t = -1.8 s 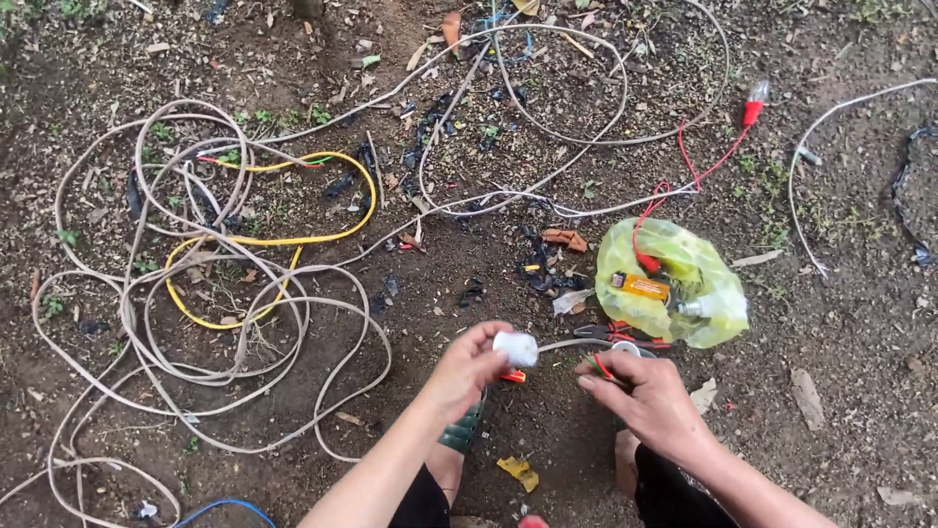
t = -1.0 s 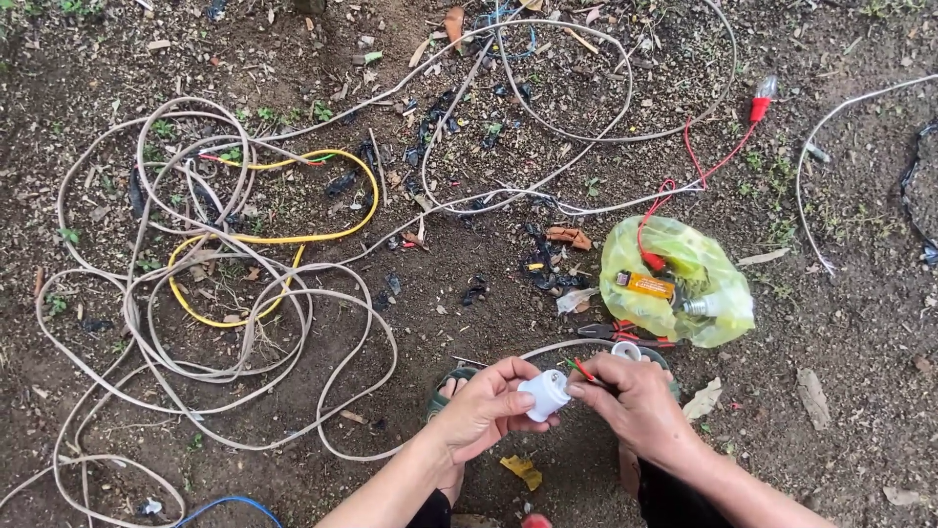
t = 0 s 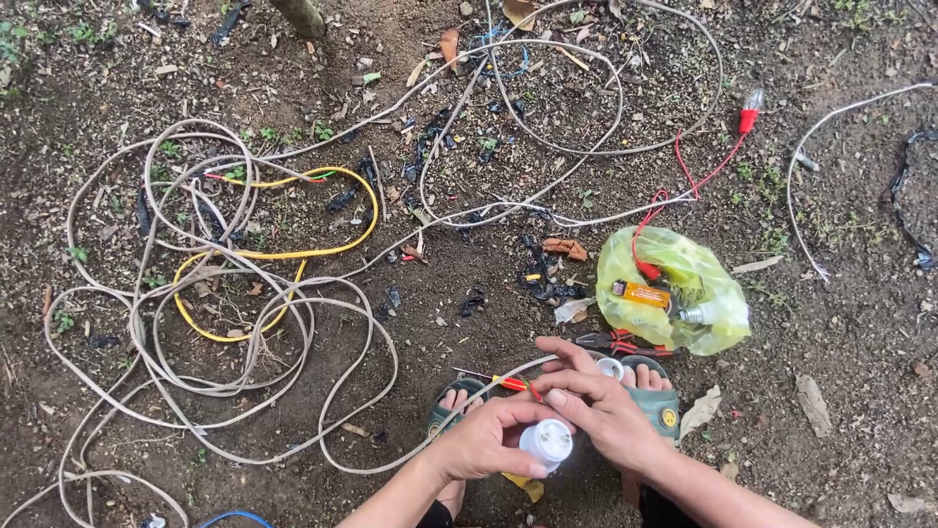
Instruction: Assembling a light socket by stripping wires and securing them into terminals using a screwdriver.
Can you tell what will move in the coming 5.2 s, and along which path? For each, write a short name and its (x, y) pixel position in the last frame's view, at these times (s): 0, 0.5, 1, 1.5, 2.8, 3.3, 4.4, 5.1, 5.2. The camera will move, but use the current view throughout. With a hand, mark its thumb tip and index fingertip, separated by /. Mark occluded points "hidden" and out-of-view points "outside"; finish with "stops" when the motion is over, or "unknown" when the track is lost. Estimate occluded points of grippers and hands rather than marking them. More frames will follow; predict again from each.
white light socket: (547, 443) (464, 403) (433, 434) outside (516, 478) (496, 467) (499, 511) outside outside
yellow and red screwdriver: (503, 381) (503, 381) (503, 384) (604, 443) hidden hidden hidden hidden hidden
beige cable with red and green wire ends: (536, 392) (431, 352) (397, 377) (375, 500) (495, 438) (474, 420) (470, 464) (476, 501) (479, 505)
small white socket cap: (610, 370) (548, 307) (529, 329) (511, 476) outside outside outside outside outside
left hand: (545, 471)/(565, 426) (477, 437)/(487, 381) (443, 476)/(460, 411) outside/(454, 519) (539, 503)/(540, 433) (524, 502)/(520, 415) outside/(528, 452) outside/(552, 519) outside/(552, 525)
right hand: (553, 395)/(532, 391) (589, 377)/(585, 373) (520, 384)/(526, 369) (612, 347)/(611, 333) outside outside unknown

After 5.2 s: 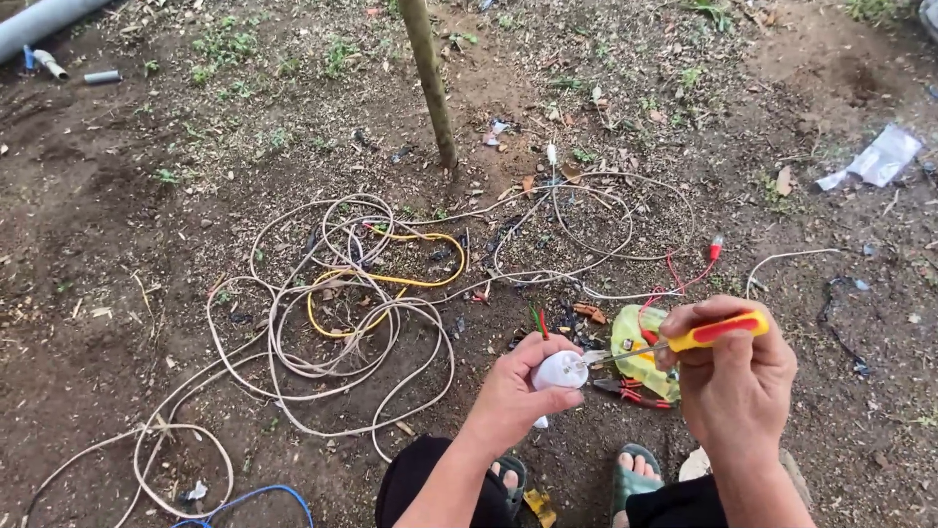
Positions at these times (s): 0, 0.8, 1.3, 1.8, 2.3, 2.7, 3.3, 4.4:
white light socket: (560, 373) (561, 373) (560, 374) (564, 376) (553, 372) (572, 388) (590, 399) (587, 421)
yellow and red screwdriver: (684, 342) (673, 338) (669, 333) (675, 339) (668, 341) (679, 349) (708, 361) (727, 406)
beige cable with red and green wire ends: (545, 330) (545, 331) (543, 332) (549, 335) (535, 331) (556, 343) (573, 350) (583, 369)
small white socket cap: (541, 422) (541, 423) (541, 424) hidden hidden hidden hidden (555, 479)
left hand: (585, 399)/(581, 359) (585, 398)/(582, 360) (585, 398)/(582, 362) (588, 403)/(587, 365) (583, 399)/(577, 360) (601, 411)/(593, 372) (624, 429)/(609, 389) (611, 453)/(612, 412)
right hand: (739, 324)/(703, 316) (706, 319)/(685, 312) (711, 312)/(707, 298) (765, 313)/(720, 310) (721, 323)/(696, 317) (736, 291)/(694, 328) (778, 295)/(724, 336) (784, 362)/(762, 365)

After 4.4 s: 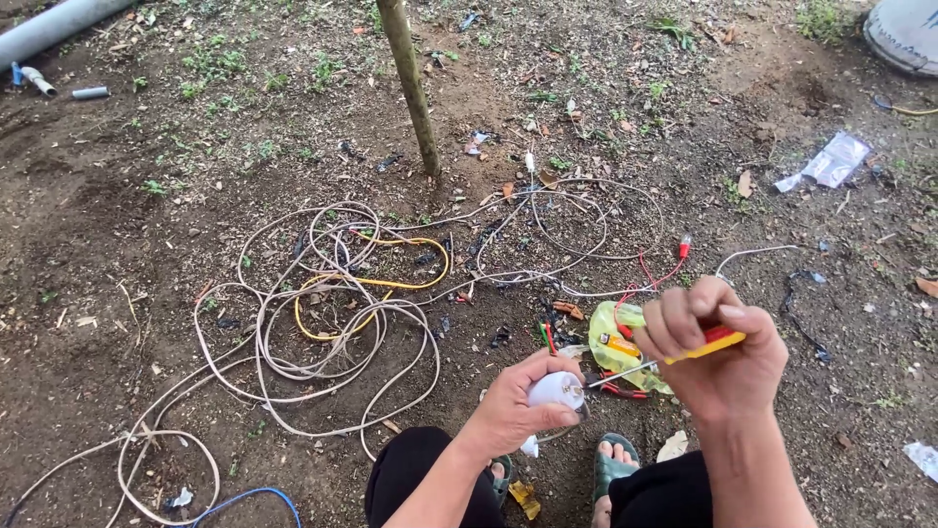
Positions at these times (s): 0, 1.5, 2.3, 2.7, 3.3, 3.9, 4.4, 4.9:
white light socket: (557, 392) (538, 372) (531, 383) (532, 379) (531, 384) (529, 382) (534, 397) (538, 405)
yellow and red screwdriver: (671, 359) (652, 349) (649, 358) (647, 361) (640, 365) (642, 374) (634, 394) (631, 404)
beige cable with red and green wire ends: (553, 345) (522, 328) (537, 335) (528, 332) (523, 335) (524, 334) (531, 351) (539, 359)
small white socket cap: (529, 446) hidden (527, 429) (526, 425) hidden hidden hidden hidden
left hand: (579, 418)/(580, 384) (565, 399)/(561, 358) (543, 405)/(558, 376) (557, 400)/(555, 370) (560, 403)/(554, 374) (560, 405)/(552, 372) (561, 416)/(551, 377) (565, 424)/(557, 388)
right hand: (717, 318)/(698, 320) (667, 314)/(663, 340) (663, 322)/(665, 348) (656, 338)/(653, 347) (645, 363)/(645, 369) (650, 397)/(643, 383) (634, 405)/(620, 401) (645, 414)/(628, 397)

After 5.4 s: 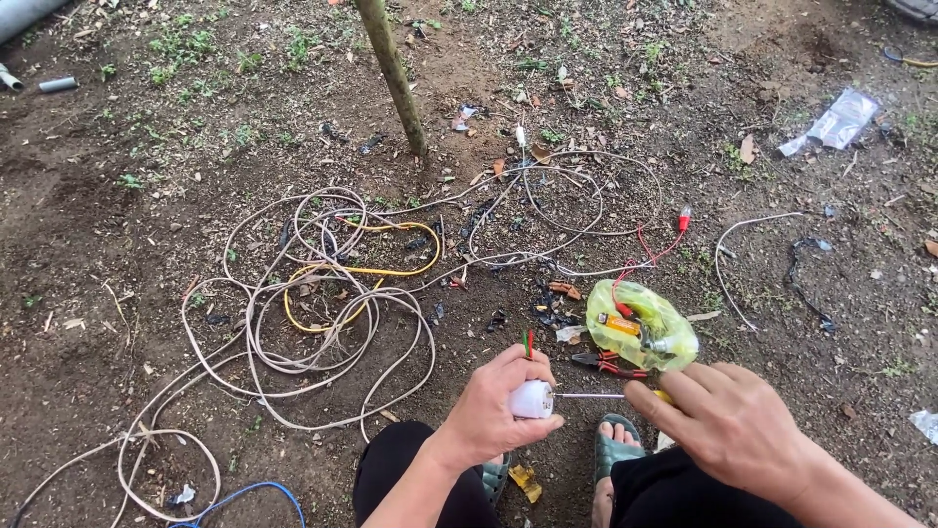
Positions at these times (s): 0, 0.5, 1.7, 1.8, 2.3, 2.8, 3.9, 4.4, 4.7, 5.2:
white light socket: (531, 399) (538, 399) (545, 396) (544, 400) (528, 414) (515, 373) (549, 338) (551, 327) stops
yellow and red screwdriver: (645, 396) (641, 405) (645, 398) (641, 395) (639, 394) (625, 360) (634, 347) (639, 357) (639, 358) (639, 369)
beige cable with red and green wire ends: (529, 346) (536, 350) (538, 347) (539, 350) (523, 355) (509, 325) (542, 307) stops
left hand: (563, 425)/(555, 388) (569, 418)/(558, 378) (580, 415)/(563, 380) (581, 419)/(563, 383) (568, 438)/(551, 390) (549, 397)/(537, 358) (574, 350)/(563, 329) (576, 332)/(564, 319) stops
right hand: (663, 404)/(635, 388) (635, 416)/(661, 418) (643, 416)/(656, 412) (668, 413)/(661, 412) (655, 412)/(640, 380) (623, 375)/(621, 357) (662, 362)/(633, 325) (654, 360)/(644, 345) (651, 358)/(638, 344) (642, 381)/(632, 354)

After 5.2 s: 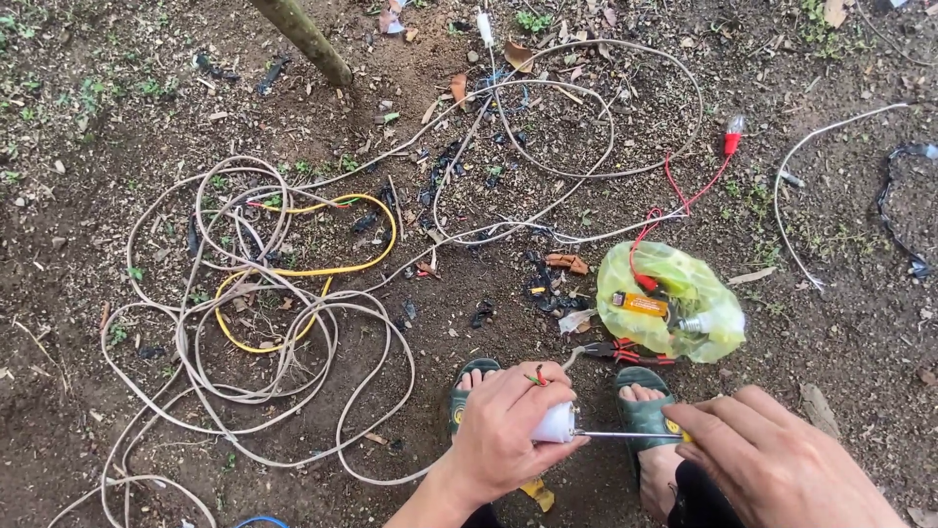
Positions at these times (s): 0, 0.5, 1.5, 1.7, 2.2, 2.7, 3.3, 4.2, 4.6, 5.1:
white light socket: (553, 422) (549, 423) (552, 424) (554, 427) (547, 428) (546, 425) (547, 424) (541, 422) (540, 422) (502, 401)
yellow and red screwdriver: (679, 436) (669, 428) (679, 439) (678, 442) (658, 435) (669, 429) (668, 426) stops
beige cable with red and green wire ends: (539, 377) (531, 371) (544, 376) (547, 381) (539, 378) (539, 376) (539, 376) (531, 372) (530, 372) (512, 351)
left hand: (592, 433)/(567, 396) (589, 443)/(567, 398) (591, 435)/(568, 395) (588, 434)/(567, 400) (579, 439)/(560, 401) (577, 440)/(559, 399) (575, 440)/(558, 399) (575, 437)/(551, 396) (576, 437)/(552, 396) (518, 432)/(530, 396)
right hand: (684, 458)/(668, 410) (674, 448)/(654, 417) (682, 455)/(669, 428) (676, 461)/(662, 439) (685, 446)/(651, 431) (663, 450)/(664, 423) (678, 433)/(664, 421) (674, 431)/(659, 414) (672, 438)/(653, 407) (662, 431)/(646, 403)

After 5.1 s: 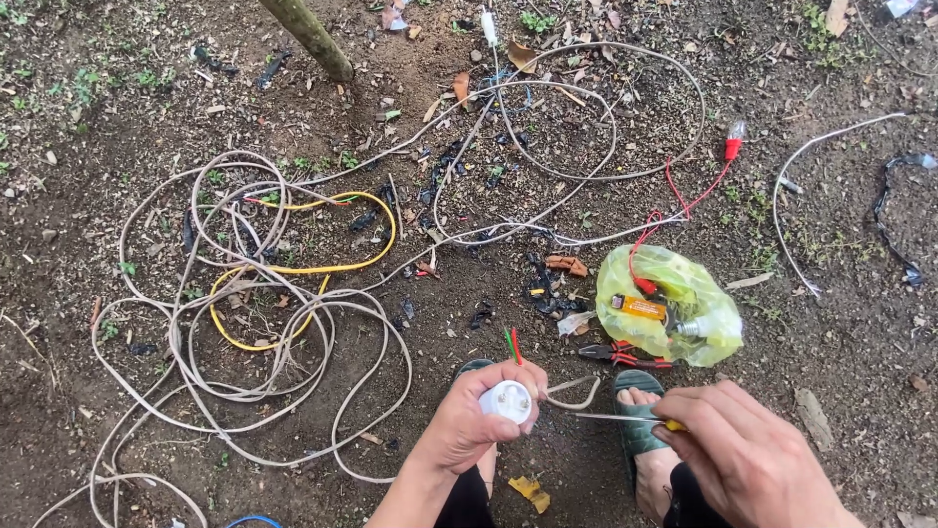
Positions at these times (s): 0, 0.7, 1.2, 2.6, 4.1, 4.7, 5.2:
white light socket: (506, 402) (548, 419) (534, 412) (539, 416) (540, 421) (543, 426) (544, 428)
yellow and red screwdriver: (668, 422) (637, 436) (652, 408) (662, 408) (647, 411) stops
beige cable with red and green wire ends: (516, 352) (545, 364) (526, 356) (533, 359) (549, 376) stops
left hand: (522, 433)/(533, 397) (582, 453)/(573, 411) (573, 440)/(561, 405) (575, 444)/(562, 406) (555, 407)/(563, 416) (553, 396)/(557, 419) (556, 398)/(559, 424)
right hand: (665, 434)/(650, 405) (599, 444)/(601, 434) (649, 419)/(627, 397) (667, 423)/(659, 392) (661, 431)/(647, 403) (652, 420)/(645, 397) (648, 425)/(640, 403)

